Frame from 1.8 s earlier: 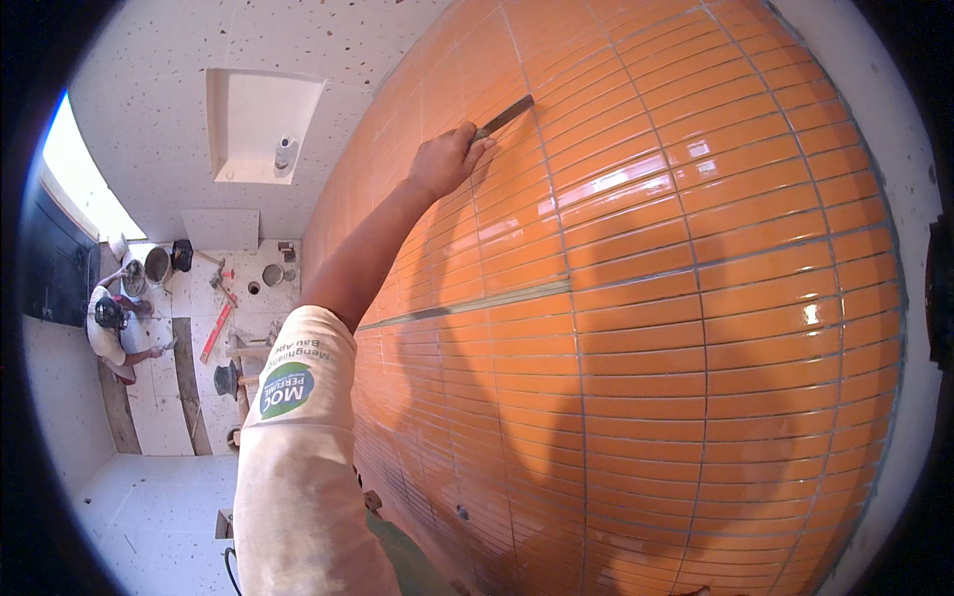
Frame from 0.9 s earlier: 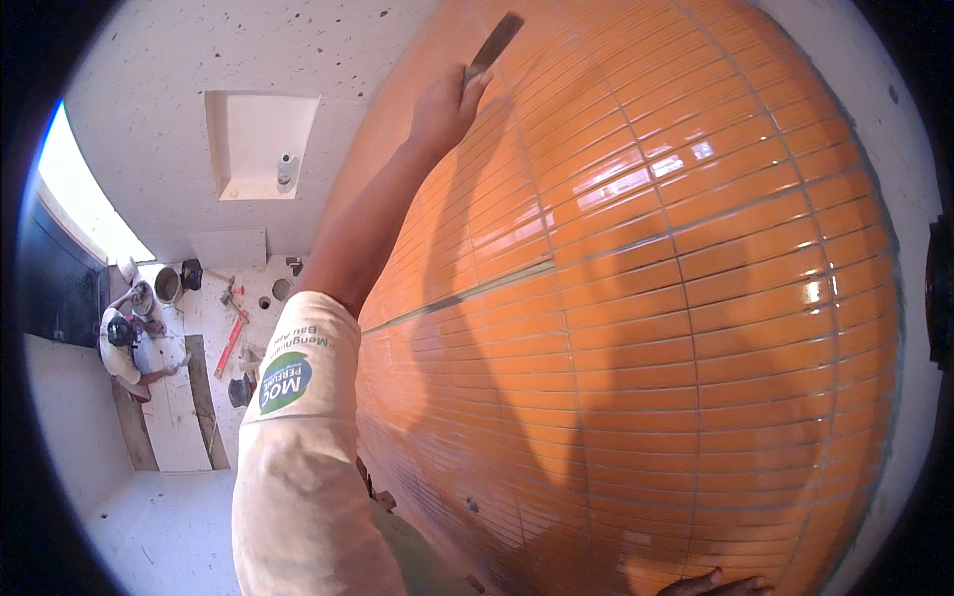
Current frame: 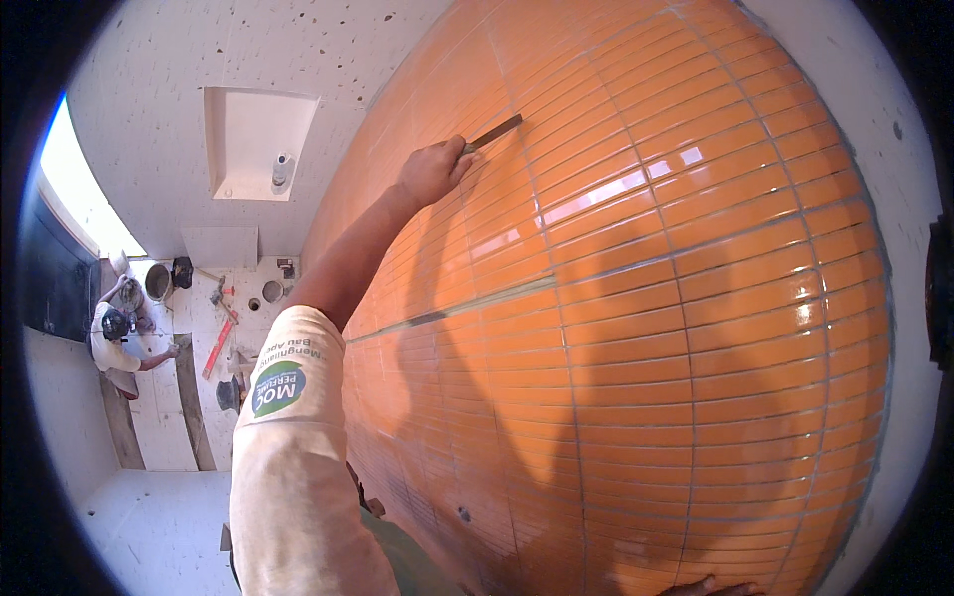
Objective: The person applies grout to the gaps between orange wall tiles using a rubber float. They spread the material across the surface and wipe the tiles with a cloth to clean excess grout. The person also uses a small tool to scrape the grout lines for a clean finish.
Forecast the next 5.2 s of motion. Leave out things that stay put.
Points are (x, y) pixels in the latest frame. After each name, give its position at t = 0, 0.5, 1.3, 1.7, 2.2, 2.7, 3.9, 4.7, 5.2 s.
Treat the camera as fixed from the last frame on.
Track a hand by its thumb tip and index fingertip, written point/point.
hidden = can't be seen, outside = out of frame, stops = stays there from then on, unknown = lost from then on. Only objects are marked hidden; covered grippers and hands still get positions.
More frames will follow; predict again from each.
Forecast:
metal putty knife: (489, 136) (642, 30) (491, 391) outside outside outside outside outside outside
grey cloth: hidden hidden hidden hidden hidden hidden outside outside (837, 481)
left hand: (476, 157)/(459, 153) (636, 68)/(615, 56) (480, 419)/(483, 418) outside outside outside outside outside (807, 520)/(841, 492)
right hand: (717, 577)/(760, 582) (715, 582)/(757, 585) (716, 591)/(753, 590) outside outside outside outside outside outside

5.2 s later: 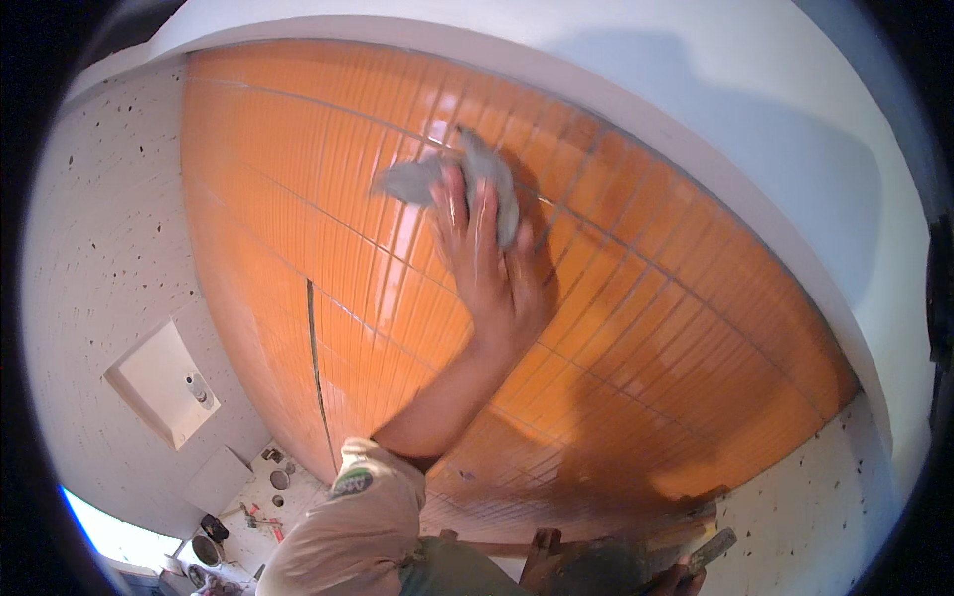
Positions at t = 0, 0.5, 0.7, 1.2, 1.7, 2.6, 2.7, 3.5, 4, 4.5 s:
metal putty knife: (701, 557) (699, 458) (714, 431) hidden hidden hidden (675, 399) (641, 374) (656, 397) (666, 405)
grey cloth: (465, 182) (243, 153) (272, 192) (255, 267) (242, 221) (241, 237) (235, 242) (344, 89) (335, 117) (416, 123)
left hand: (523, 227)/(487, 179) (257, 124)/(249, 125) (283, 175)/(275, 177) (262, 255)/(254, 254) (247, 213)/(247, 215) (246, 242)/(242, 239) (245, 243)/(240, 239) (365, 118)/(362, 90) (410, 128)/(407, 114) (459, 157)/(460, 131)
right hand: (686, 563)/(683, 566) (691, 464)/(699, 456) (700, 435)/(704, 426) (709, 432)/(727, 432) (652, 392)/(685, 384) (642, 393)/(679, 385) (650, 396)/(675, 398) (621, 377)/(636, 380) (634, 402)/(648, 401) (650, 406)/(667, 401)

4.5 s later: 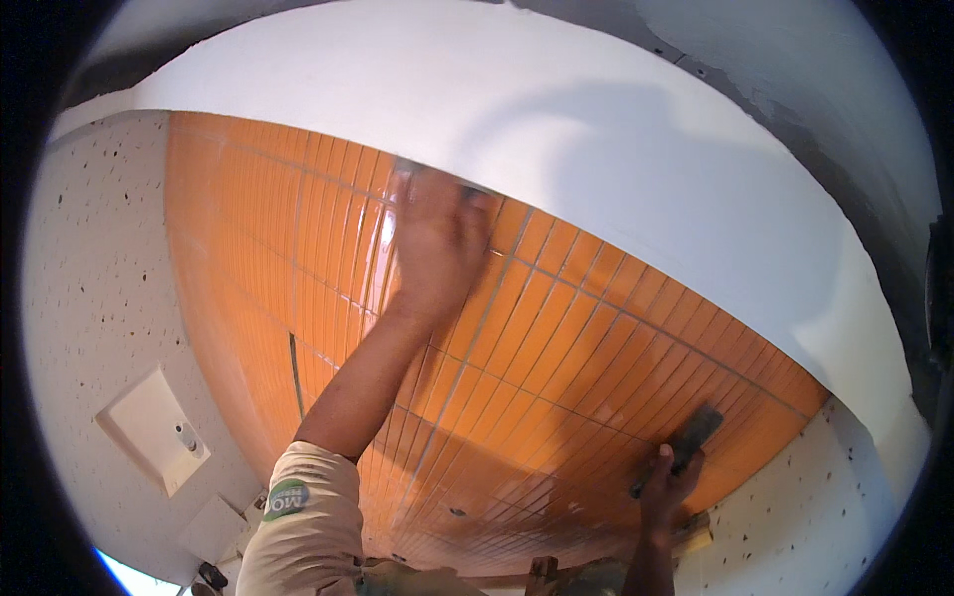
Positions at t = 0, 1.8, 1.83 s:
metal putty knife: (684, 444) (503, 217) (502, 215)
grey cloth: (429, 179) (328, 200) (325, 202)
left hand: (476, 216)/(477, 188) (341, 214)/(322, 190) (340, 215)/(321, 191)
right hand: (669, 448)/(684, 440) (483, 265)/(504, 228) (483, 262)/(504, 224)

